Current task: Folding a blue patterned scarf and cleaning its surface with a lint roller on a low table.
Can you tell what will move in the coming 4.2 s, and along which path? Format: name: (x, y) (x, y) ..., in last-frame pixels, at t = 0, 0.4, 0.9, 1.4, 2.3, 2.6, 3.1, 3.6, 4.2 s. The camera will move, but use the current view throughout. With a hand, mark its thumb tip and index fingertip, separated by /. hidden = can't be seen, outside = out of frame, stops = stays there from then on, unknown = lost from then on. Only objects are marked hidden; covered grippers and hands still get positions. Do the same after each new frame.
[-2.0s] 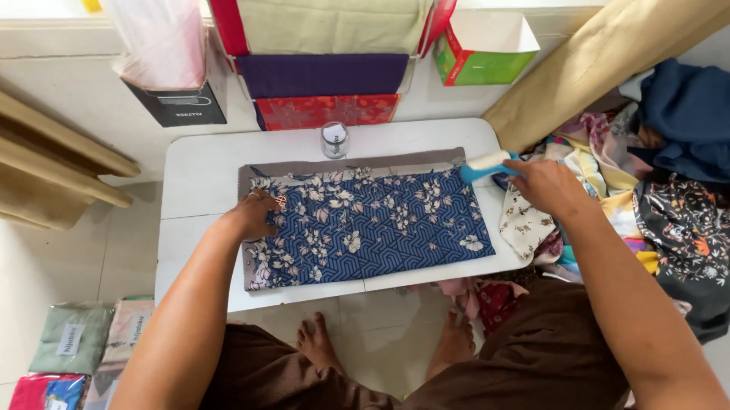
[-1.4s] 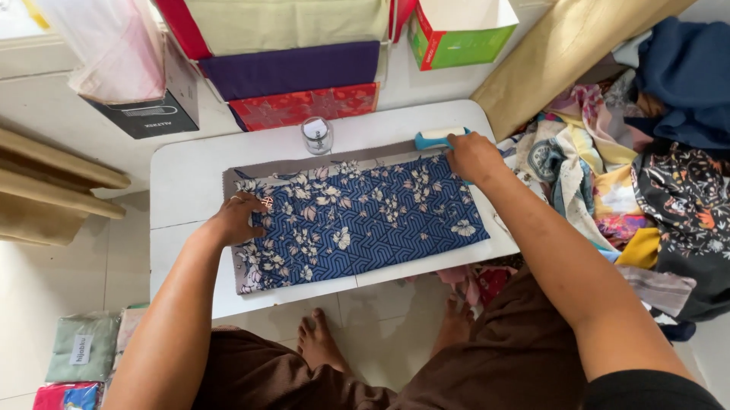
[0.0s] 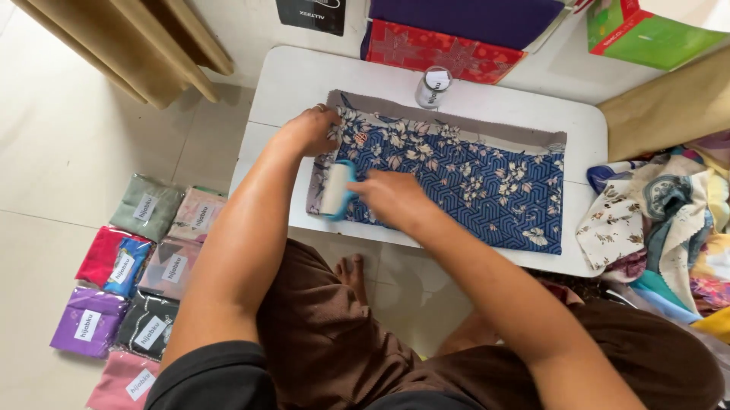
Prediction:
blue lint roller: (340, 190) (390, 198) (564, 208) (392, 153) (439, 132) (338, 118) (461, 139) (584, 158) (685, 10)
left hand: (334, 145)/(337, 123) (331, 170)/(344, 145) (319, 172)/(342, 142) (315, 117)/(323, 97) (324, 123)/(327, 97) (318, 123)/(323, 91) (337, 157)/(334, 136) (336, 133)/(335, 114) (351, 121)/(364, 100)
right hand: (361, 197)/(347, 188) (425, 205)/(404, 196) (615, 226)/(591, 205) (422, 160)/(403, 147) (469, 133)/(455, 125) (364, 114)/(346, 110) (496, 143)/(481, 134) (633, 178)/(621, 162) (721, 28)/outside

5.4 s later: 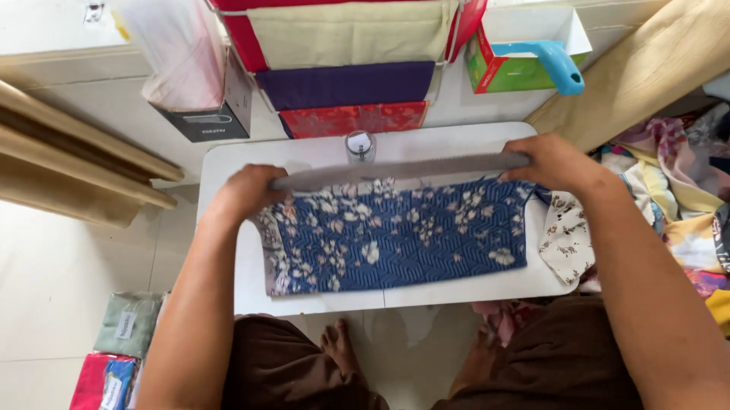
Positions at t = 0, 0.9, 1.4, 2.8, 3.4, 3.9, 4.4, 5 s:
blue lint roller: (541, 57) (541, 57) (541, 57) (428, 209) (437, 196) (528, 198) (512, 196) (491, 182)
left hand: (279, 197)/(285, 184) (301, 276)/(293, 270) (312, 286)/(323, 215) (297, 251)/(306, 215) (329, 253)/(331, 209) (326, 260)/(324, 206) (307, 266)/(310, 202) (307, 262)/(311, 202)
right hand: (509, 178)/(501, 158) (497, 269)/(500, 252) (482, 278)/(452, 209) (461, 205)/(439, 188) (475, 209)/(458, 187) (569, 201)/(550, 184) (550, 197)/(537, 183) (507, 196)/(513, 180)

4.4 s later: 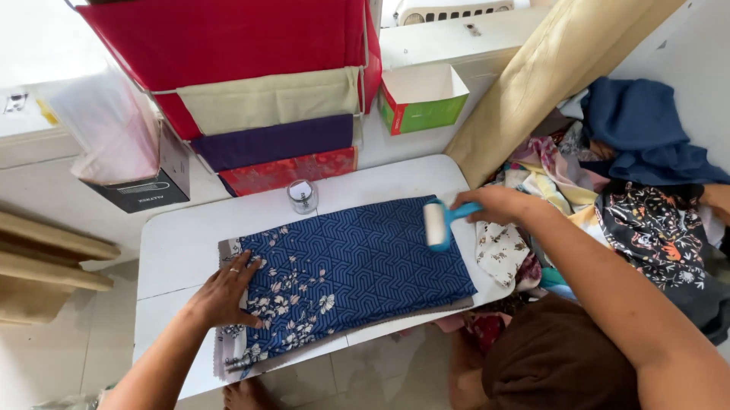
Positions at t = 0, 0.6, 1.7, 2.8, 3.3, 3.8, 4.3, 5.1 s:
blue lint roller: (439, 223) (422, 214) (426, 269) (333, 287) (364, 240) (239, 255) (252, 246) (392, 223)
left hand: (260, 325)/(258, 259) (260, 321)/(258, 259) (263, 354)/(262, 282) (249, 320)/(247, 270) (253, 303)/(239, 266) (226, 288)/(219, 247) (225, 286)/(221, 251) (233, 301)/(236, 260)
right hand: (468, 220)/(456, 209) (437, 224)/(439, 210) (461, 269)/(440, 260) (361, 278)/(341, 271) (387, 232)/(373, 225) (264, 255)/(250, 242) (276, 240)/(260, 232) (416, 219)/(401, 207)

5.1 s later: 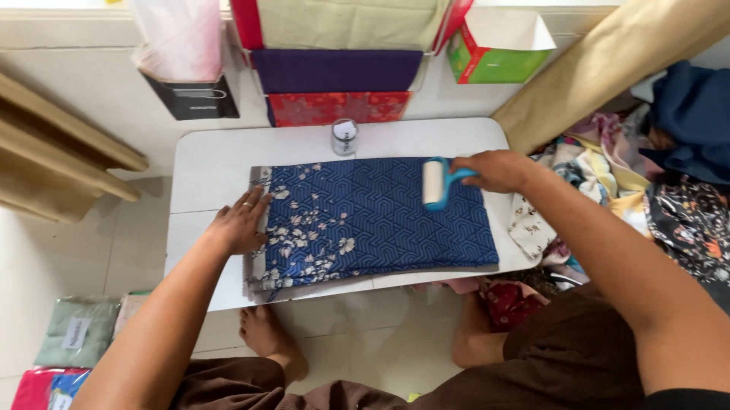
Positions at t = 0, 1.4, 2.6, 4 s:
blue lint roller: (438, 182) (488, 264) (375, 217) (441, 176)
left hand: (262, 236)/(267, 196) (286, 274)/(293, 207) (278, 248)/(276, 202) (273, 249)/(272, 201)
right hand: (465, 182)/(450, 167) (507, 253)/(499, 231) (406, 211)/(392, 204) (471, 172)/(458, 166)

